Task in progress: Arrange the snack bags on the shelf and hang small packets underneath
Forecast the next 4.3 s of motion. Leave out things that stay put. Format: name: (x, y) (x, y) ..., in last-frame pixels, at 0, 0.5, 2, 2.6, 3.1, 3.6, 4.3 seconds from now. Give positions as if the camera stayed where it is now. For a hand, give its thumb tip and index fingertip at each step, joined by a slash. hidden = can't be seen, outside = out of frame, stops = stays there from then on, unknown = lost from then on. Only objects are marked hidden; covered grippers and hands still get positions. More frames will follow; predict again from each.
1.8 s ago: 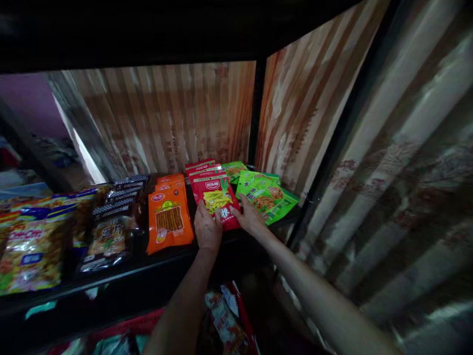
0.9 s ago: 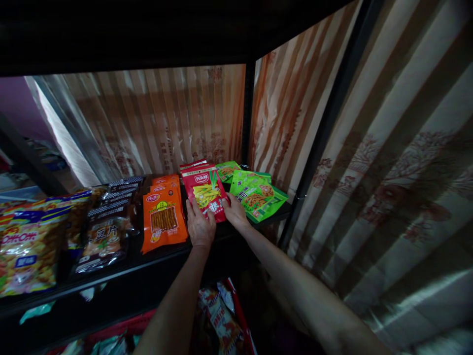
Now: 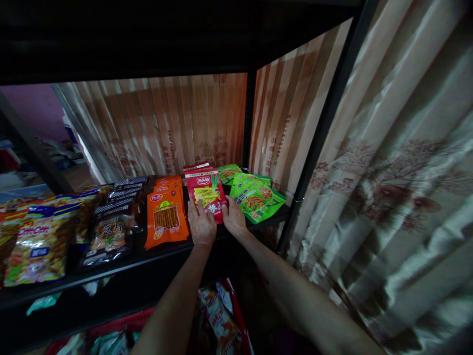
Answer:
left hand: (207, 210)/(199, 200) (213, 211)/(202, 200) (212, 235)/(206, 220) (214, 233)/(207, 220) (215, 232)/(209, 218) (214, 223)/(209, 214) (210, 225)/(204, 212)
right hand: (224, 205)/(224, 197) (224, 207)/(225, 196) (224, 202)/(225, 190) (225, 201)/(222, 190) (217, 196)/(216, 200) (220, 193)/(217, 192) (220, 201)/(223, 191)

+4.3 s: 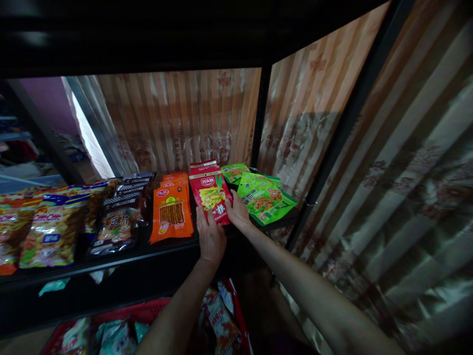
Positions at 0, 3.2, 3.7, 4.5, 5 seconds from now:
left hand: (216, 224)/(210, 210) (217, 212)/(202, 203) (217, 207)/(204, 198) (216, 208)/(200, 198) (212, 206)/(199, 196)
right hand: (227, 200)/(231, 190) (217, 175)/(217, 173) (217, 171)/(218, 172) (221, 168)/(220, 171) (224, 165)/(221, 173)

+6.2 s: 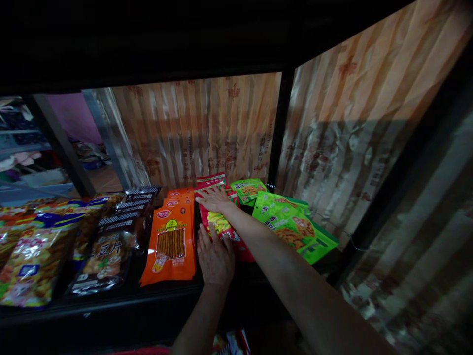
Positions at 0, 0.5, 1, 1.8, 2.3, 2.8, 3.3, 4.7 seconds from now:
left hand: (224, 238)/(211, 226) (227, 238)/(217, 223) (226, 237)/(218, 222) (226, 239)/(210, 225) (222, 238)/(209, 229) (223, 238)/(207, 227) (221, 238)/(205, 227) outside
right hand: (197, 199)/(200, 192) (198, 186)/(201, 182) (200, 190)/(203, 188) (233, 204)/(232, 193) (240, 231)/(235, 217) (239, 233)/(233, 220) (239, 232)/(237, 218) outside

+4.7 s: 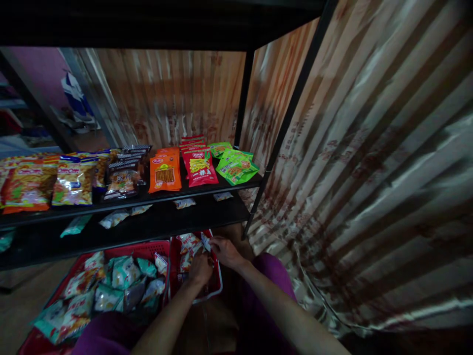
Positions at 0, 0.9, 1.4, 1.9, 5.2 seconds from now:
left hand: (207, 262)/(210, 258) (237, 189)/(237, 179) (237, 182)/(233, 175) (231, 175)/(230, 174) unknown
right hand: (213, 247)/(205, 248) (252, 167)/(254, 167) (256, 180)/(259, 186) (258, 185)/(261, 191) (262, 179)/(263, 179)

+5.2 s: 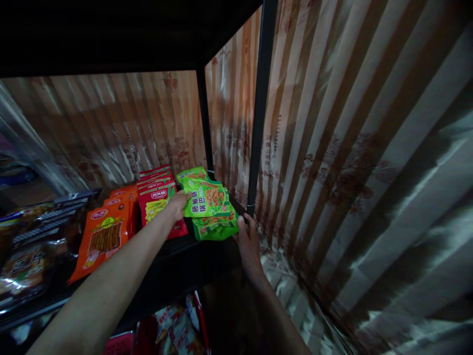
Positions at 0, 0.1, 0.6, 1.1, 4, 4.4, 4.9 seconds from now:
green rice cracker bag: hidden (207, 198) (211, 213) (215, 212) (220, 208) (220, 209) hidden
green rice cracker bag: (192, 176) (192, 176) (192, 176) (192, 176) hidden (212, 185) (230, 209)
right hand: (241, 219)/(244, 214) (242, 219)/(246, 214) (235, 231)/(235, 211) (226, 228)/(224, 217) (221, 227)/(223, 212) (231, 222)/(228, 207) (234, 223)/(226, 209)

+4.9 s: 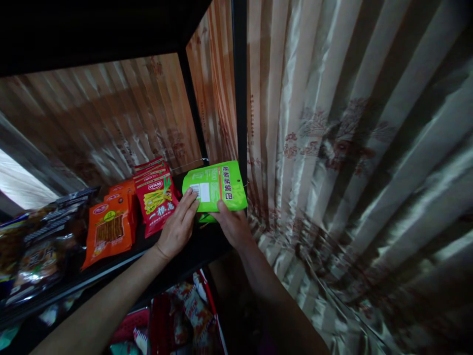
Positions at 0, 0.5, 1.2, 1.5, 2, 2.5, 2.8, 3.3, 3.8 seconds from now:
green rice cracker bag: (214, 186) (214, 184) (218, 182) (209, 180) (181, 177) (195, 181) (200, 181) (200, 190) (201, 205)
left hand: (190, 215)/(203, 201) (190, 214)/(202, 206) (204, 207)/(214, 191) (185, 195)/(197, 182) (166, 189)/(168, 184) (175, 194)/(179, 189) (177, 194)/(182, 193) (181, 202)/(183, 197) (181, 213)/(182, 210)
right hand: (222, 200)/(216, 190) (219, 196)/(219, 190) (223, 195)/(223, 184) (214, 204)/(222, 179) (213, 200)/(220, 184) (217, 198)/(214, 188) (223, 197)/(222, 186) (217, 197)/(217, 186) (228, 190)/(226, 181)

